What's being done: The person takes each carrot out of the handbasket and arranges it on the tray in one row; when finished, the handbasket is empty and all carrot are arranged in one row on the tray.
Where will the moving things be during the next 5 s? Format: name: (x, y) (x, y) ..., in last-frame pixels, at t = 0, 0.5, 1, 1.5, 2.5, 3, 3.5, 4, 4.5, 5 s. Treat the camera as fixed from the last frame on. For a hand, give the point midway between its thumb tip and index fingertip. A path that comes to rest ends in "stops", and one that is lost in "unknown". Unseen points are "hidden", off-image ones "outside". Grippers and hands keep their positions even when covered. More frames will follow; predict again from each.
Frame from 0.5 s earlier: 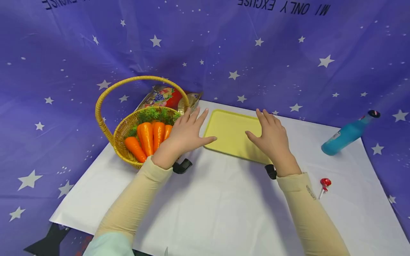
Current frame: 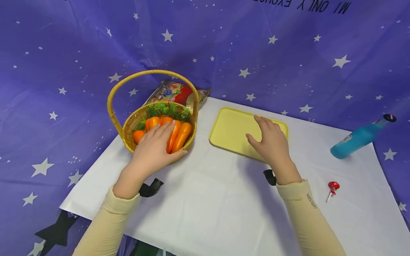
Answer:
orange toy carrot with green top: (167, 122) (167, 122) (167, 122) (167, 122) (167, 122) (163, 135) (164, 133) (168, 124) (191, 128) (232, 113)
left hand: (180, 137) (156, 154) (144, 158) (142, 157) (142, 159) (142, 159) (143, 159) (144, 160) stops
right hand: (251, 126) (243, 137) (221, 136) (206, 135) (165, 126) (162, 126) (163, 125) (168, 109) (189, 113) (234, 98)

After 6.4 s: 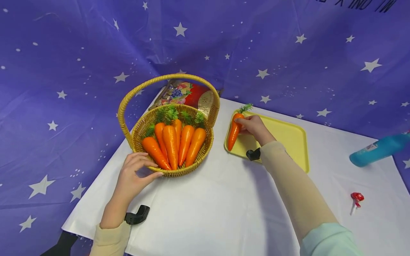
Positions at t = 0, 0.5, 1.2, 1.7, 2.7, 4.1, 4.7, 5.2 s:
orange toy carrot with green top: (170, 145) (170, 145) (170, 145) (170, 145) (170, 145) (171, 144) (172, 140) (176, 136)
right hand: (237, 121) (235, 122) (235, 123) (243, 119) (186, 118) (163, 138) (165, 134) (171, 129)

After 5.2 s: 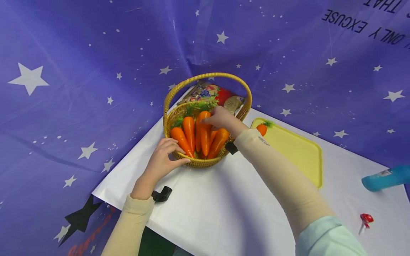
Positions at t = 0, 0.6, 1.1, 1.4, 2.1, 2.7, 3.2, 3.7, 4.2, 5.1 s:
orange toy carrot with green top: (204, 132) (213, 133) (230, 137) (243, 139) (265, 139) (273, 139) (269, 141) (267, 140) (265, 140) (274, 141)
right hand: (204, 124) (212, 120) (229, 121) (243, 123) (269, 125) (278, 129) (273, 134) (270, 134) (270, 133) (265, 123)

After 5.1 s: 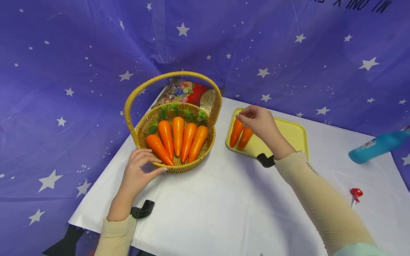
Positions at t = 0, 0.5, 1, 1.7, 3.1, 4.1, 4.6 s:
orange toy carrot with green top: (199, 142) (199, 142) (199, 142) (197, 147) (195, 148) (194, 149) (196, 144)
right hand: (237, 116) (197, 128) (196, 135) (195, 132) (191, 132) (192, 138) (190, 125)

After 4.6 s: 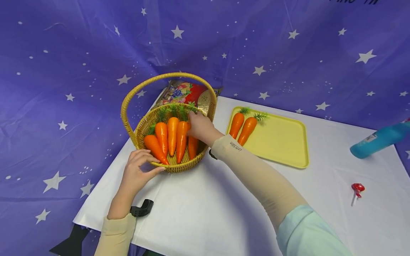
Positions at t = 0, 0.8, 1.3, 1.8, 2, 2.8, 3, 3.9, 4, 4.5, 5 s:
orange toy carrot with green top: (193, 144) (185, 128) (216, 136) (268, 127) (268, 129) (258, 134) (256, 133) stops
right hand: (187, 125) (177, 110) (208, 119) (265, 110) (268, 114) (259, 122) (257, 121) (254, 119) (247, 123) (193, 123) (185, 131)

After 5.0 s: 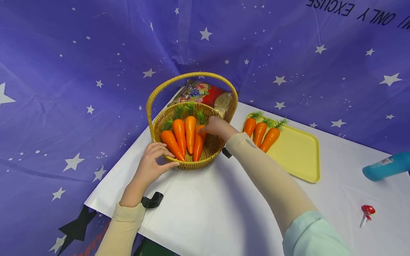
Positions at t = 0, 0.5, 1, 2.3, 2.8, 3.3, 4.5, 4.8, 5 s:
orange toy carrot with green top: (199, 142) (199, 142) (200, 140) (236, 141) (272, 142) (283, 144) (279, 144) stops
right hand: (201, 131) (199, 132) (199, 131) (236, 123) (276, 126) (291, 132) (284, 136) stops

